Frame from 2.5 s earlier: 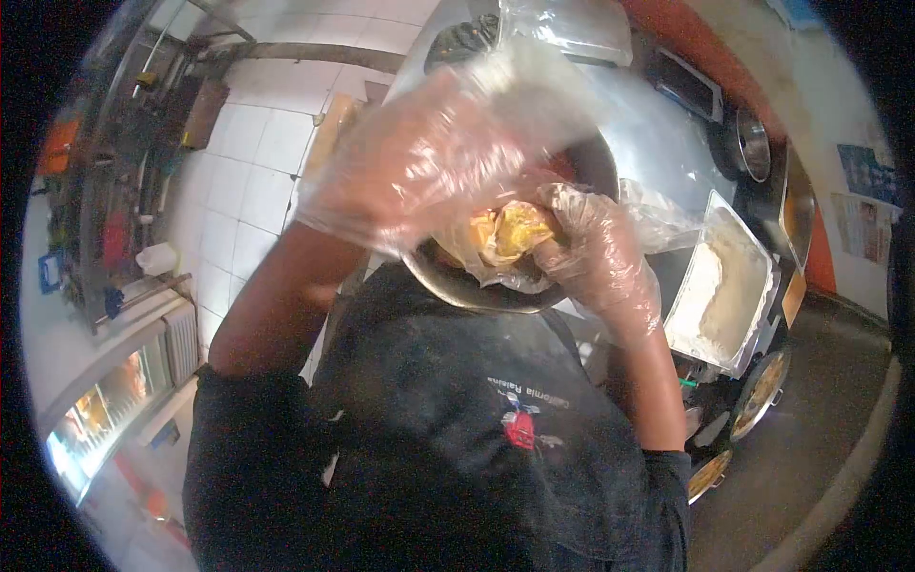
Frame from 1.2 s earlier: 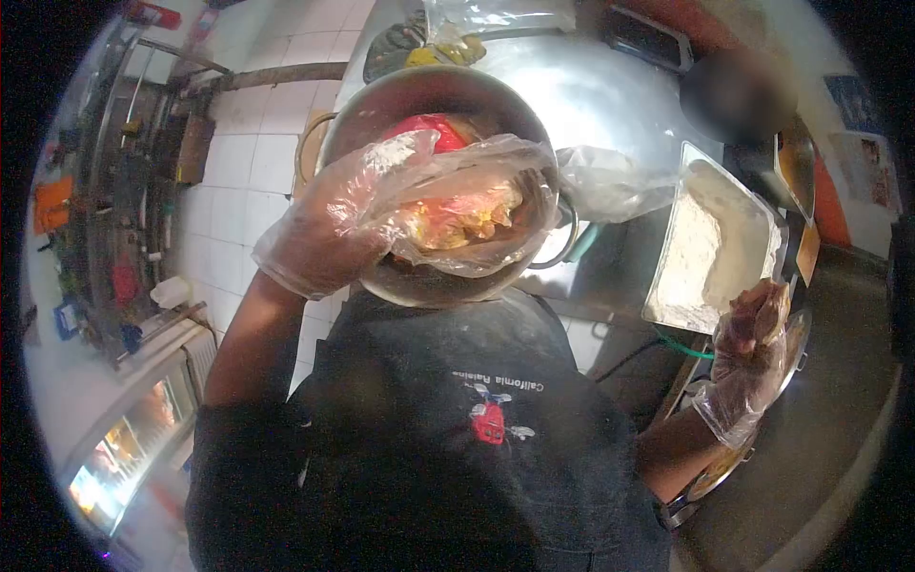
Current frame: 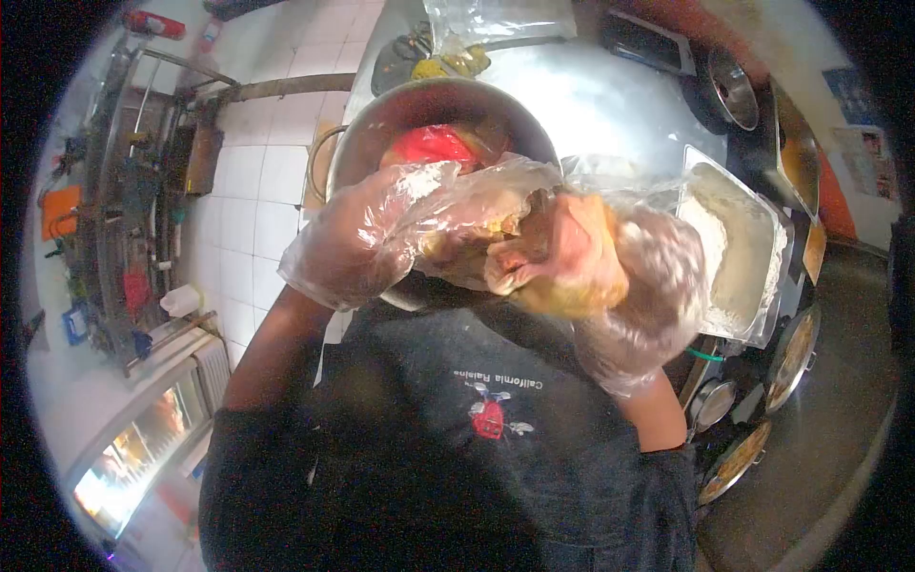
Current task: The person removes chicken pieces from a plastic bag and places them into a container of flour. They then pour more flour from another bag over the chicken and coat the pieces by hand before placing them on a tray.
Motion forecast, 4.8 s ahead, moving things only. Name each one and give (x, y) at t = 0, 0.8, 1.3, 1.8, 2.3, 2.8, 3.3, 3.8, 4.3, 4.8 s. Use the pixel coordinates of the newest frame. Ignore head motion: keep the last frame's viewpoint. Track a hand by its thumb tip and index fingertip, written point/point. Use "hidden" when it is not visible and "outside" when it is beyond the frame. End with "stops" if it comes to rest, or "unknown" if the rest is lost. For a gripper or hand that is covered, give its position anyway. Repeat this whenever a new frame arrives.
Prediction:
clear plastic chicken bag: (475, 214) (482, 221) (494, 231) (463, 210) (486, 219) (493, 222) (487, 218) (464, 199) (454, 198) (453, 214)
yellow-skinned raw chicken piece: (565, 257) (731, 316) (710, 282) stops
thin ragged raw chicken piece: hidden hidden hidden (512, 223) (599, 239) (578, 512) (656, 381) (691, 276) stops
left hand: (421, 229)/(433, 179) (422, 226)/(427, 174) (438, 232)/(440, 183) (420, 224)/(414, 166) (420, 228)/(416, 169) (408, 233)/(402, 192) (412, 220)/(405, 181) (420, 223)/(419, 168) (394, 214)/(389, 164) (393, 213)/(390, 168)
right hand: (558, 246)/(573, 202) (740, 310)/(759, 292) (569, 276)/(564, 252) (496, 241)/(481, 220) (541, 264)/(550, 233) (648, 364)/(661, 339) (664, 275)/(667, 246) (475, 218)/(459, 193) (452, 260)/(431, 240) (475, 251)/(450, 225)

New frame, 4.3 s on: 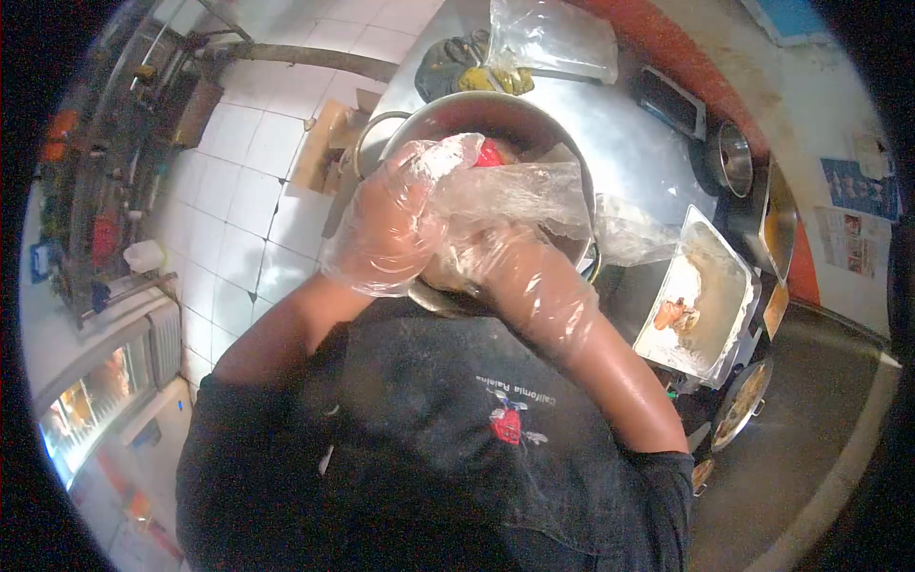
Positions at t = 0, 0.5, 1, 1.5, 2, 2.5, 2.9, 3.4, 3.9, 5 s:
clear plastic chicken bag: (500, 207) (496, 222) (501, 227) (509, 236) (506, 234) (500, 217) (498, 226) (503, 223) (500, 234) (502, 210)
pink raw chicken piece: hidden (470, 269) (662, 320) (713, 312) (725, 299) (679, 287) stops
fatty raw chicken piece: hidden hidden hidden hidden hidden hidden hidden hidden (600, 282) (688, 293)
left hand: (433, 209)/(446, 158) (433, 208)/(445, 162) (423, 212)/(426, 164) (427, 209)/(447, 155) (423, 213)/(437, 155) (435, 215)/(438, 161) (439, 216)/(461, 163) (435, 213)/(454, 166) (427, 218)/(435, 163) (428, 211)/(444, 155)
right hand: (474, 266)/(456, 243) (496, 262)/(477, 232) (666, 323)/(684, 279) (722, 310)/(739, 292) (717, 309)/(729, 299) (499, 269)/(490, 256) (451, 272)/(459, 264) (456, 280)/(451, 263) (614, 300)/(612, 266) (482, 255)/(472, 239)

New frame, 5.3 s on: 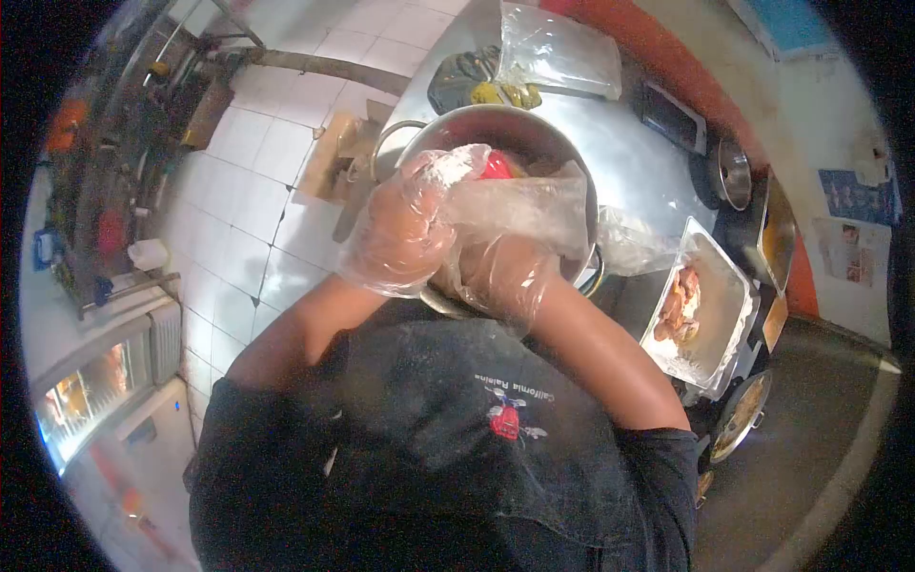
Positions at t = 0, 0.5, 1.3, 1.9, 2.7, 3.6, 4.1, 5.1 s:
reddish raw chicken piece: hidden (616, 283) (681, 296) stops
large orange-pink raw chicken piece: hidden hidden hidden hidden (569, 299) (580, 453) (601, 331) (618, 339)
left hand: (438, 213)/(466, 162) (437, 218)/(450, 165) (444, 214)/(475, 164) (448, 212)/(467, 165) (440, 221)/(461, 168) (440, 219)/(445, 164) (443, 213)/(474, 162) (444, 215)/(462, 168)
right hand: (461, 256)/(454, 239) (603, 302)/(606, 258) (458, 238)/(453, 228) (489, 265)/(481, 250) (608, 316)/(621, 252) (620, 348)/(637, 280) (624, 317)/(640, 256) (601, 324)/(616, 264)

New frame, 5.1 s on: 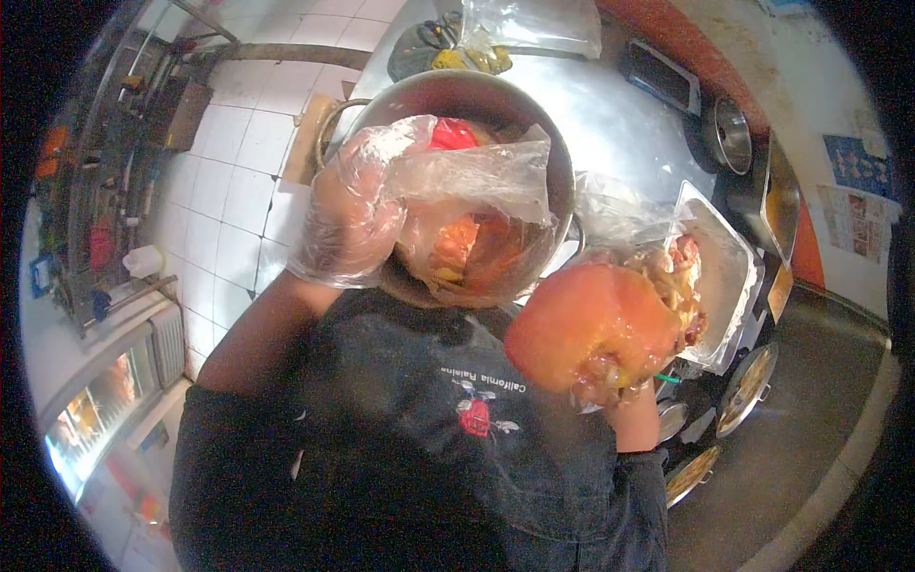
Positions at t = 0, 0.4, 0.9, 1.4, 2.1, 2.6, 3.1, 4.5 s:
clear plastic chicken bag: (472, 212) (457, 189) (453, 214) (453, 214) (441, 229) (467, 200) (456, 205) (477, 231)
large orange-pink raw chicken piece: (600, 323) (545, 279) (677, 530) (491, 231) (437, 96) (435, 124) stops
left hand: (392, 196)/(404, 143) (437, 216)/(423, 127) (482, 354)/(536, 274) (448, 254)/(451, 193) (411, 111)/(397, 57) (444, 199)/(441, 178) (431, 202)/(428, 187) (430, 186)/(424, 173)
right hand: (567, 314)/(587, 239) (564, 295)/(584, 222) (565, 335)/(583, 255) (527, 273)/(545, 189) (540, 257)/(518, 219) (432, 237)/(420, 216) (405, 248)/(385, 216) (723, 321)/(739, 286)

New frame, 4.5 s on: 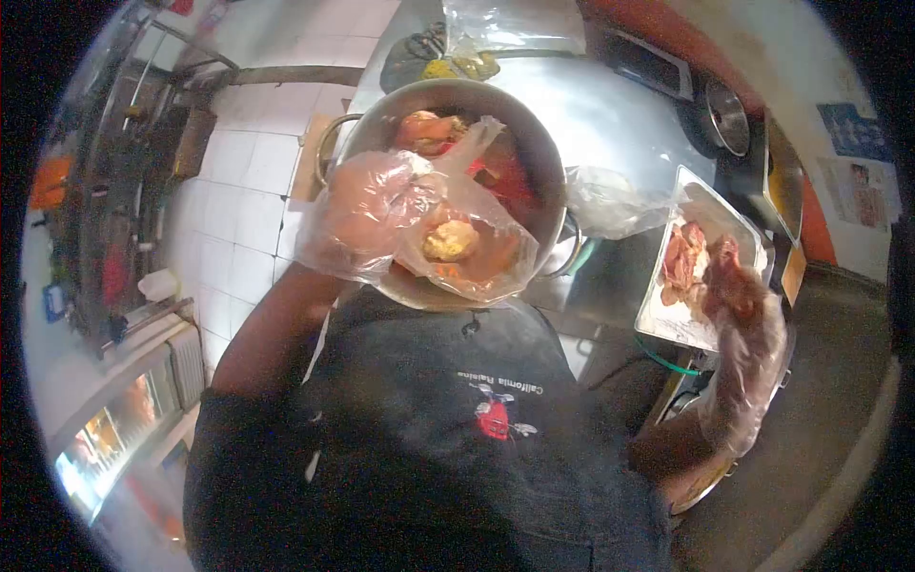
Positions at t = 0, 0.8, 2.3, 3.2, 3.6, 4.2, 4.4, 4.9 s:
clear plastic chicken bag: (469, 229) (441, 216) (463, 218) (444, 218) (460, 219) (487, 144) stops
small raw chicken piece: (726, 275) (663, 269) (663, 269) hidden hidden hidden hidden hidden
large raw chicken piece with yellow skin: hidden hidden (574, 500) (532, 238) (544, 286) (503, 232) (499, 242) (492, 192)
left hand: (422, 190)/(416, 178) (431, 203)/(426, 192) (426, 191)/(432, 182) (429, 195)/(434, 180) (431, 192)/(433, 177) (468, 263)/(470, 183) (484, 257)/(483, 201) (446, 198)/(477, 172)
right hand: (727, 300)/(740, 262) (421, 248)/(419, 237) (598, 365)/(642, 308) (516, 278)/(544, 237) (554, 290)/(574, 275) (521, 244)/(525, 197) (524, 249)/(523, 201) (507, 272)/(564, 155)

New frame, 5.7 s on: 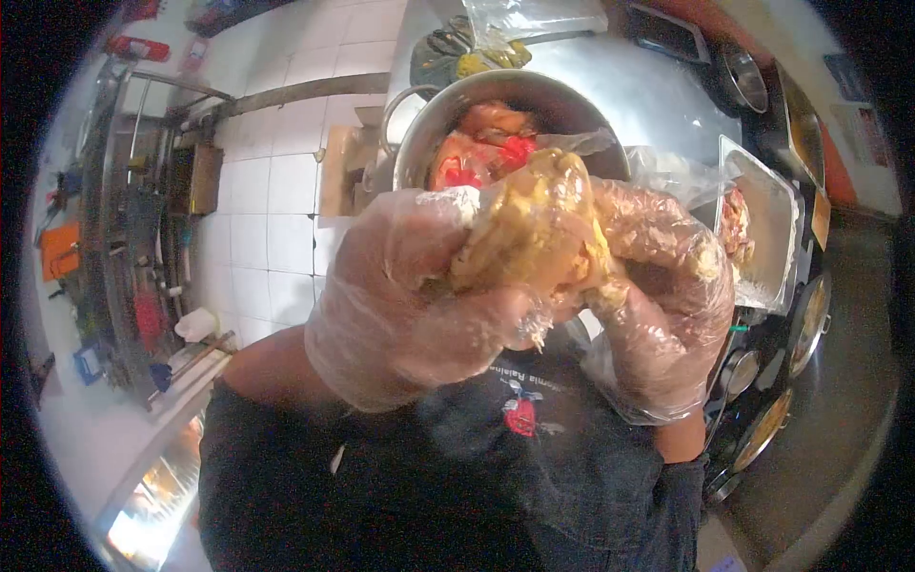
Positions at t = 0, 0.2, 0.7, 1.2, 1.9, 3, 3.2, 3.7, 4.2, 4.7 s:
clear bag of flour: (669, 176) (669, 176) (669, 176) (669, 176) (669, 176) (679, 194) (672, 202) (694, 218) (833, 323) (731, 326)
large raw chicken piece with yellow skin: (532, 232) (509, 232) (545, 237) (724, 230) stops
left hand: (529, 296)/(530, 251) (491, 296)/(522, 233) (497, 319)/(512, 265) (568, 266)/(555, 206) (763, 251)/(776, 214) (701, 173)/(688, 156) (711, 166)/(689, 148) (692, 195)/(678, 173) (866, 335)/(869, 306) (794, 244)/(775, 219)
right hand: (577, 275)/(599, 237) (567, 304)/(576, 250) (569, 274)/(586, 205) (774, 286)/(786, 273) (774, 273)/(772, 258) (709, 227)/(720, 202) (703, 219)/(703, 211) (704, 257)/(734, 236) (757, 336)/(811, 275) (781, 359)/(748, 305)

